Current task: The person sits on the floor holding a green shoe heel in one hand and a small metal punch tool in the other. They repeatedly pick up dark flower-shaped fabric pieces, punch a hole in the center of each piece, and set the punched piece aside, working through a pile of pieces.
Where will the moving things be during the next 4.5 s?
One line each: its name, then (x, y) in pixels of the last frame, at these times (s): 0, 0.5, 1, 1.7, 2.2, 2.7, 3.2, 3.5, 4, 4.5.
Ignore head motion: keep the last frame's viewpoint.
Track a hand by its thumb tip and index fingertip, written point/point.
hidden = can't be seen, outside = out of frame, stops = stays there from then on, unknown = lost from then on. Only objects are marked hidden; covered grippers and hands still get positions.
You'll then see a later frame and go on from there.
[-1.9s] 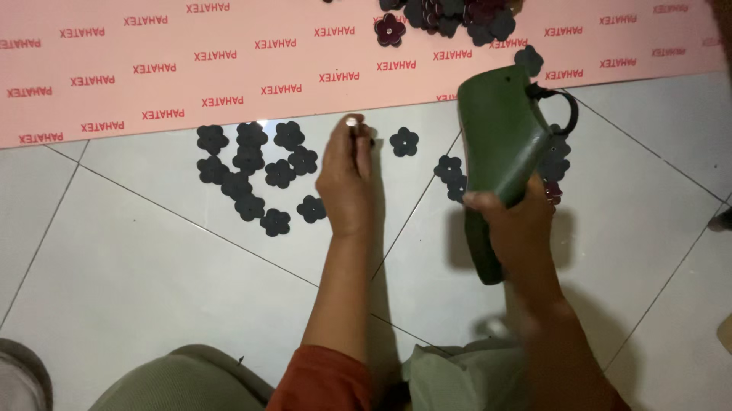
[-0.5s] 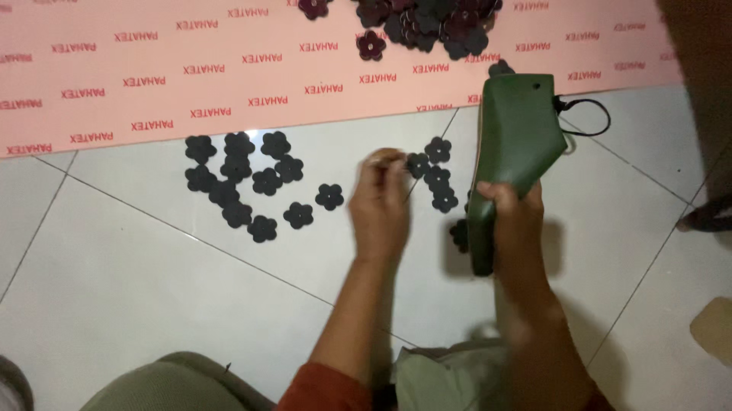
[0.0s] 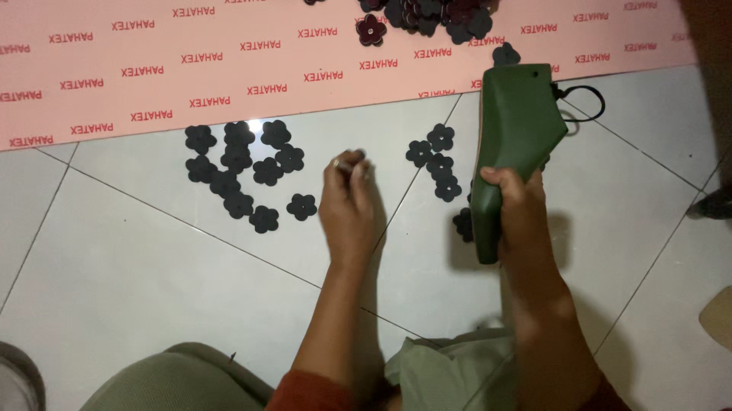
green shoe last: (515, 139) (504, 124) (497, 119) (484, 115) (474, 117) (459, 158) (388, 178) (488, 141) (495, 140) (481, 151)
metal hole punch: (347, 167) (327, 135) (332, 128) (334, 125) (350, 124) (370, 138) (384, 143) (392, 147) (295, 208) (310, 163)
dark fabric flower: (420, 153) (420, 153) (420, 153) (420, 153) (420, 153) (420, 153) (412, 158) (406, 162) (408, 168) (408, 168)
dark fabric flower: (358, 156) (364, 133) (364, 133) (364, 133) (359, 125) hidden hidden hidden (387, 186) (387, 186)
dark fabric flower: (301, 207) (301, 207) (301, 207) (301, 207) (301, 207) (301, 207) (301, 207) (301, 207) (305, 201) (342, 167)
left hand: (358, 167)/(359, 159) (334, 129)/(331, 119) (340, 122)/(336, 113) (341, 119)/(337, 110) (357, 127)/(356, 113) (373, 143)/(370, 128) (376, 166)/(375, 152) (395, 157)/(391, 139) (301, 206)/(299, 197) (313, 158)/(312, 144)
right hand: (490, 171)/(500, 146) (480, 156)/(489, 137) (473, 152)/(484, 139) (459, 144)/(470, 131) (447, 150)/(465, 134) (417, 225)/(444, 166) (400, 239)/(416, 182) (463, 197)/(470, 172) (485, 167)/(462, 167) (472, 175)/(454, 172)

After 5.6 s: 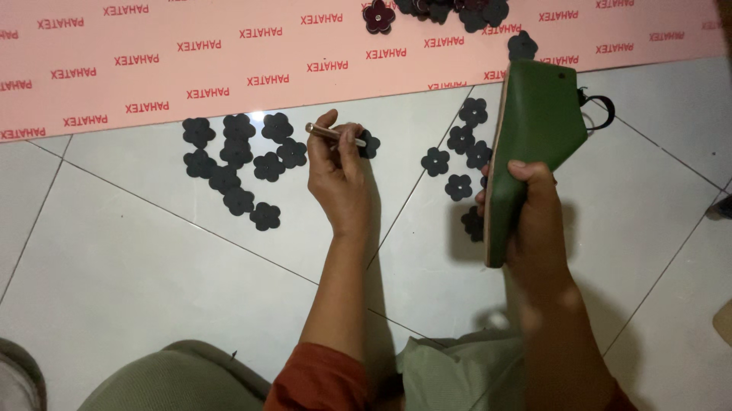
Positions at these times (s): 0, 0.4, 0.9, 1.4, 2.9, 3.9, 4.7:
green shoe last: (533, 137) (520, 131) (435, 179) (457, 178) (532, 158) (531, 166) (450, 196)
metal hole punch: (336, 135) (371, 138) (376, 144) (381, 150) (327, 162) (338, 166) (375, 160)
left hand: (347, 131)/(337, 112) (376, 143)/(371, 123) (382, 156)/(377, 137) (381, 158)/(377, 139) (335, 157)/(327, 139) (349, 162)/(341, 142) (375, 168)/(377, 152)
right hand: (520, 164)/(495, 161) (490, 193)/(513, 158) (432, 257)/(472, 186) (436, 247)/(465, 197) (506, 198)/(508, 175) (505, 202)/(508, 176) (429, 286)/(462, 213)

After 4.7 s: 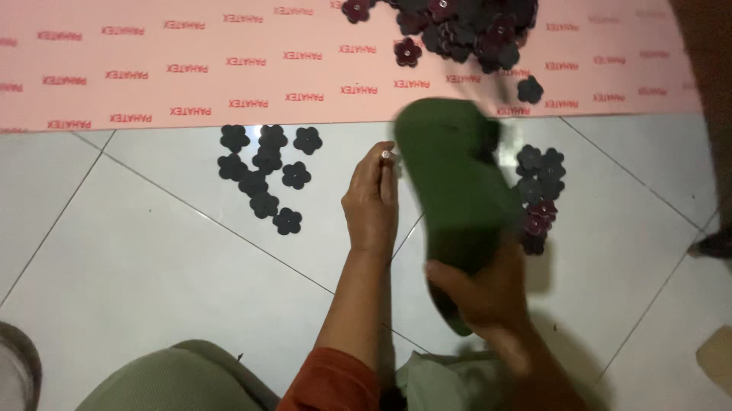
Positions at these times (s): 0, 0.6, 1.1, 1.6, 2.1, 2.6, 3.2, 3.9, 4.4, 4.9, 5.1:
green shoe last: (457, 188) (507, 192) (545, 160) (537, 172) (536, 173) (537, 171) (538, 171) (555, 176) (530, 195) (509, 167) (574, 160)
metal hole punch: (387, 155) (392, 161) (430, 157) (299, 157) (324, 153) (332, 160) (333, 159) (372, 158) (378, 157) (395, 151) (453, 159)
dark fabric flower: (296, 175) (296, 175) (296, 175) (330, 173) (364, 171) (435, 194) stops
left hand: (386, 163)/(389, 148) (392, 166)/(390, 150) (429, 168)/(430, 150) (308, 162)/(304, 151) (332, 149)/(326, 132) (340, 157)/(338, 142) (342, 154)/(345, 144) (374, 161)/(374, 143) (376, 168)/(377, 146) (403, 169)/(400, 147) (451, 173)/(450, 156)
right hand: (434, 274)/(468, 205) (434, 269)/(459, 216) (521, 191)/(521, 171) (542, 180)/(508, 182) (536, 182)/(506, 186) (536, 184)/(508, 186) (534, 182)/(505, 186) (464, 249)/(482, 216) (443, 271)/(463, 229) (474, 213)/(499, 177) (539, 197)/(553, 166)

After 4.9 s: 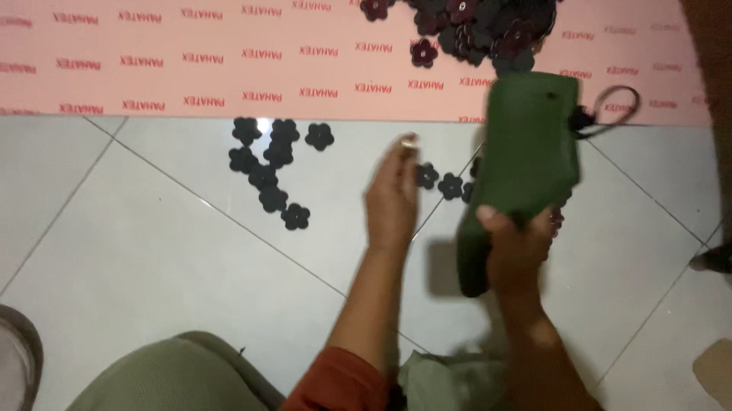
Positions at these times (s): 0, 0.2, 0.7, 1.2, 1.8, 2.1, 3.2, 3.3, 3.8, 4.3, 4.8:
green shoe last: (524, 166) (588, 161) (575, 169) (567, 170) (559, 174) (553, 176) (525, 175) (519, 179) (462, 219) (500, 207) (554, 171)
metal hole punch: (408, 145) (467, 156) (332, 128) (364, 161) (364, 167) (365, 169) (394, 178) (402, 181) (406, 182) (410, 183) (432, 174)
dark fabric flower: (319, 137) (319, 137) (359, 162) (396, 185) (438, 203) stops
left hand: (416, 163)/(414, 141) (464, 169)/(463, 152) (343, 142)/(340, 134) (371, 159)/(373, 143) (374, 165)/(369, 149) (377, 165)/(372, 151) (402, 183)/(403, 161) (406, 183)/(407, 165) (406, 193)/(405, 169) (410, 190)/(411, 169) (442, 191)/(442, 172)
right hand: (486, 210)/(512, 175) (551, 197)/(567, 167) (553, 190)/(549, 170) (546, 194)/(536, 177) (539, 193)/(521, 186) (535, 193)/(514, 192) (489, 223)/(519, 188) (477, 246)/(516, 207) (440, 290)/(473, 225) (441, 279)/(473, 218) (512, 220)/(526, 188)

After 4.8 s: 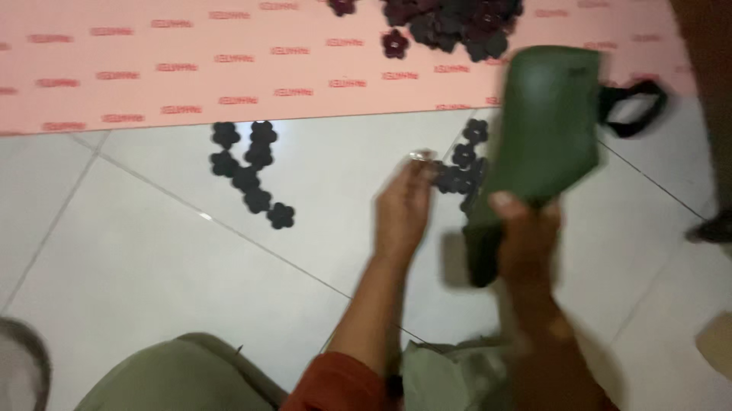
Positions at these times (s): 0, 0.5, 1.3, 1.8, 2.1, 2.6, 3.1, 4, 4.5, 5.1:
green shoe last: (540, 143) (582, 140) (569, 144) (559, 146) (555, 147) (548, 149) (544, 150) (484, 167) (473, 159) (570, 142)
metal hole punch: (421, 156) (285, 226) (327, 170) (329, 161) (330, 159) (334, 160) (340, 162) (380, 165) (383, 159) (224, 203)
dark fabric flower: (280, 215) (278, 207) (425, 187) stops
left hand: (431, 172)/(431, 154) (293, 222)/(297, 208) (331, 165)/(335, 151) (344, 158)/(330, 139) (348, 155)/(333, 138) (352, 157)/(338, 140) (357, 160)/(350, 145) (382, 166)/(380, 153) (382, 164)/(380, 150) (242, 203)/(235, 198)
right hand: (501, 195)/(514, 162) (567, 162)/(546, 148) (553, 164)/(528, 151) (544, 165)/(520, 158) (541, 167)/(515, 160) (535, 167)/(508, 164) (529, 167)/(509, 163) (448, 248)/(479, 197) (452, 211)/(463, 172) (552, 161)/(536, 150)

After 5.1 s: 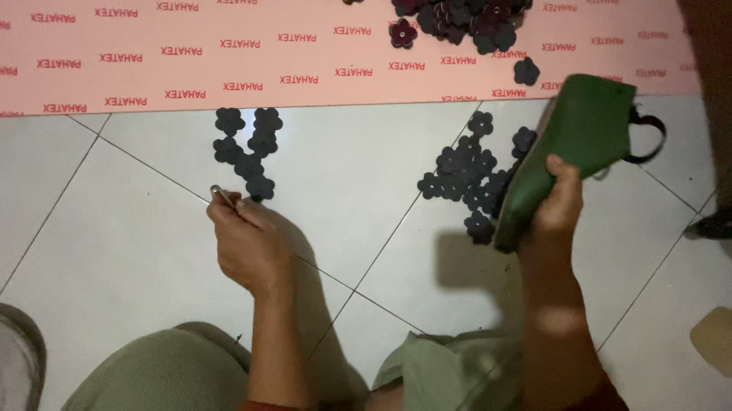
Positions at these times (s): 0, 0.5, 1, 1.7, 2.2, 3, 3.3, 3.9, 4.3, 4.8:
green shoe last: (574, 143) (559, 142) (550, 143) (545, 144) (537, 139) (516, 140) (508, 143) (506, 145) (499, 143) (413, 198)
metal hole punch: (224, 198) (342, 172) (313, 175) (319, 174) (335, 180) (314, 182) (313, 180) (317, 181) (337, 183) hidden
dark fabric flower: (261, 187) (355, 185) (350, 189) (350, 189) (351, 189) (348, 188) (348, 188) (348, 188) (352, 188) hidden
left hand: (243, 198)/(236, 192) (347, 184)/(345, 169) (326, 171)/(319, 157) (335, 171)/(327, 159) (345, 178)/(349, 169) (325, 178)/(317, 160) (326, 176)/(317, 162) (329, 176)/(331, 169) (349, 182)/(344, 165) (361, 183)/(360, 165)
right hand: (556, 162)/(539, 150) (544, 160)/(526, 149) (536, 163)/(515, 158) (534, 159)/(511, 155) (517, 166)/(514, 155) (495, 178)/(495, 150) (490, 177)/(492, 150) (487, 176)/(488, 156) (470, 187)/(489, 159) (418, 268)/(429, 214)

